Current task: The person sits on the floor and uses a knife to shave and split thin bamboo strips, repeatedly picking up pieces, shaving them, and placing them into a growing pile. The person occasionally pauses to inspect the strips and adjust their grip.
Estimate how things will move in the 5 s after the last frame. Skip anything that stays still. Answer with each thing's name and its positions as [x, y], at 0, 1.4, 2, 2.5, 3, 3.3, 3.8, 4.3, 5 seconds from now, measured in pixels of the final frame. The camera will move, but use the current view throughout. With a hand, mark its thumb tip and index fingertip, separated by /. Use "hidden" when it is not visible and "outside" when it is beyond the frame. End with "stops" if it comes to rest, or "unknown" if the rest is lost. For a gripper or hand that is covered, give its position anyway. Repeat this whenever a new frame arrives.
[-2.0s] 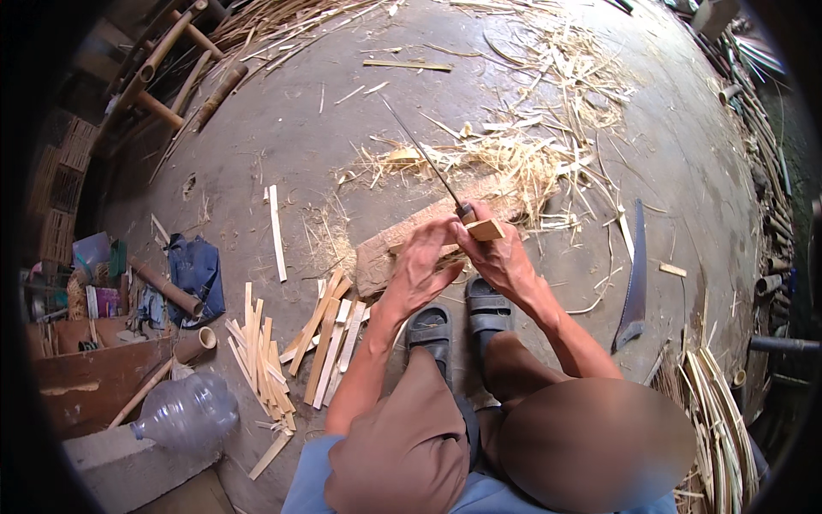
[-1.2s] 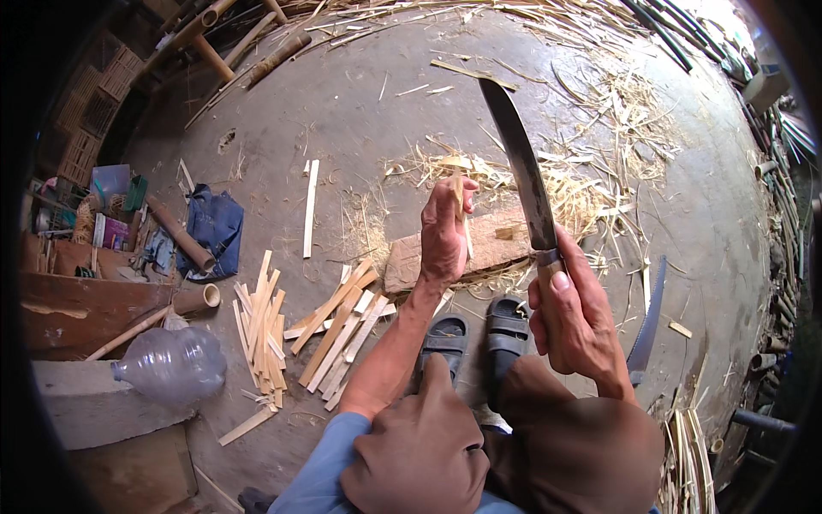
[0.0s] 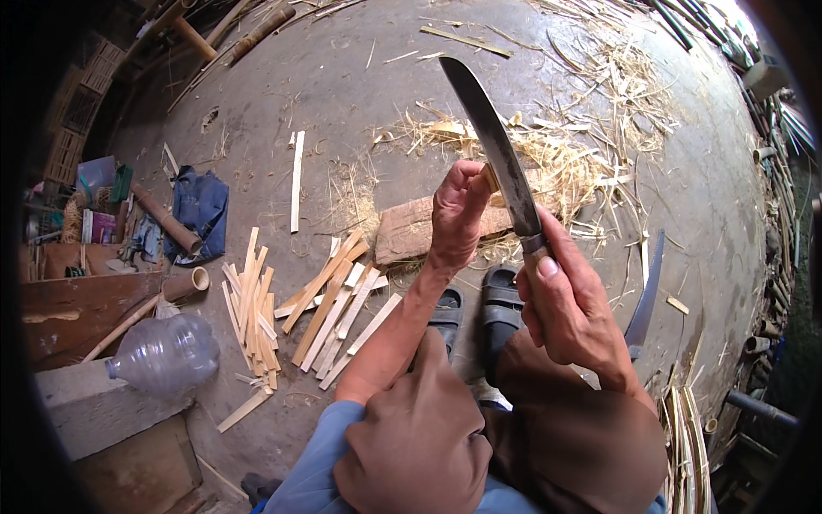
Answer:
long knife with wooden handle: [510, 180] [517, 192] [512, 203] [463, 212] [489, 212] [447, 215] [470, 209] [476, 204] [496, 173]
flat bamboo strip: [489, 182] [489, 205] [496, 204] [456, 194] [481, 185] [471, 217] [480, 215] [475, 200] [465, 172]
left hand: [483, 177]/[492, 177] [569, 81]/[547, 64] [551, 80]/[528, 80] [508, 91]/[506, 71] [404, 157]/[422, 194] [422, 188]/[432, 217] [440, 185]/[447, 219] [452, 182]/[454, 220] [478, 211]/[472, 187]
right hand: [544, 263]/[530, 212] [545, 269]/[544, 210] [529, 264]/[532, 207] [487, 279]/[489, 216] [495, 274]/[505, 227] [466, 285]/[484, 277] [493, 277]/[495, 295] [501, 271]/[496, 294] [515, 262]/[506, 258]

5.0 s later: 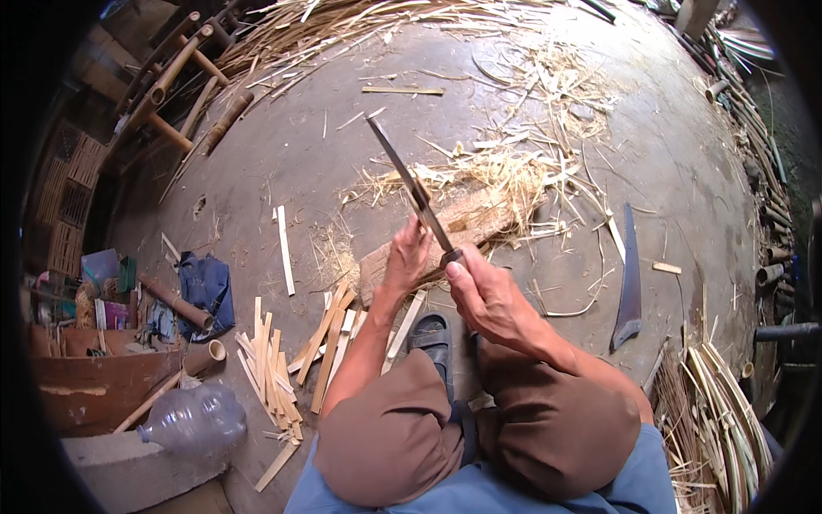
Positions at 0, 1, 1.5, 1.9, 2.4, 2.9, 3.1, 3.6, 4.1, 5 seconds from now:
long knife with wooden handle: [421, 202] [417, 200] [486, 242] [468, 199] [421, 206] [418, 205] [413, 200] [423, 220] [410, 247] [383, 266]
flat bamboo strip: [419, 208] [412, 218] [346, 221] [380, 221] [418, 210] [420, 211] [417, 208] [403, 237] [400, 245] [382, 263]
left hand: [438, 239]/[428, 219] [421, 248]/[410, 229] [304, 191]/[313, 199] [354, 206]/[359, 186] [406, 214]/[426, 219] [412, 210]/[430, 222] [404, 210]/[429, 210] [429, 104]/[421, 92] [411, 132]/[409, 126] [373, 237]/[356, 223]
right hand: [454, 267]/[451, 267] [441, 251]/[446, 263] [518, 299]/[516, 296] [499, 258]/[490, 266] [459, 254]/[447, 257] [453, 267]/[449, 247] [451, 264]/[450, 240] [451, 263]/[448, 247] [443, 273]/[446, 265] [408, 304]/[416, 293]

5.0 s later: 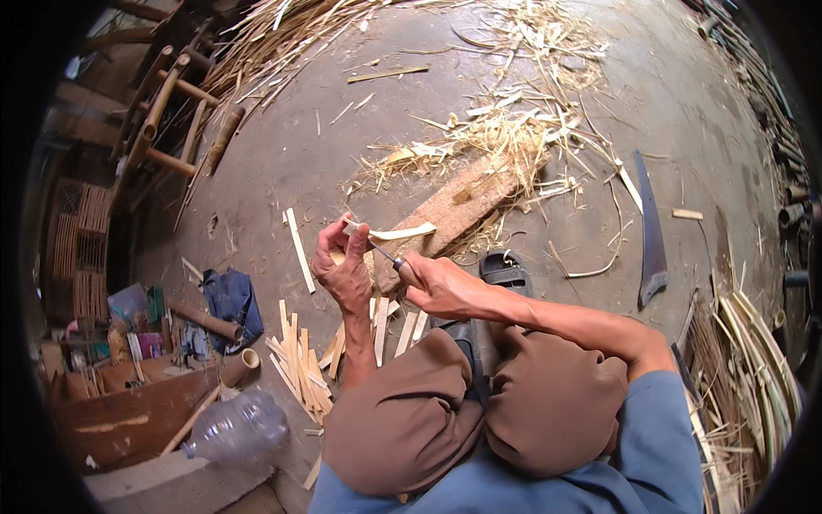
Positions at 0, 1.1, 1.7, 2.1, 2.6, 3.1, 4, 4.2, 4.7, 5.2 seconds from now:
long knife with wooden handle: [383, 252] [395, 265] [397, 262] [409, 255] [424, 241] [429, 242] [474, 237] [474, 247] [460, 250] [479, 252]
flat bamboo strip: [379, 249] [381, 274] [388, 275] [391, 267] [395, 252] [390, 254] [353, 239] [373, 260] [379, 272] [382, 268]
thin pale bamboo sliver: [393, 234] [402, 253] [405, 252] [403, 246] [396, 233] [388, 232] [418, 165] stops
left hand: [365, 225]/[346, 214] [371, 251]/[353, 242] [374, 256]/[357, 248] [376, 247]/[360, 240] [375, 240]/[359, 234] [362, 231]/[348, 228] [315, 231]/[324, 222] [353, 256]/[369, 251] [370, 266]/[383, 258] [377, 259]/[389, 256]
right hand: [413, 286]/[420, 274] [435, 288]/[432, 279] [438, 285]/[436, 274] [439, 284]/[437, 274] [455, 270]/[454, 263] [461, 262]/[458, 256] [503, 259]/[507, 254] [494, 276]/[500, 268] [483, 283]/[492, 279] [502, 277]/[513, 275]

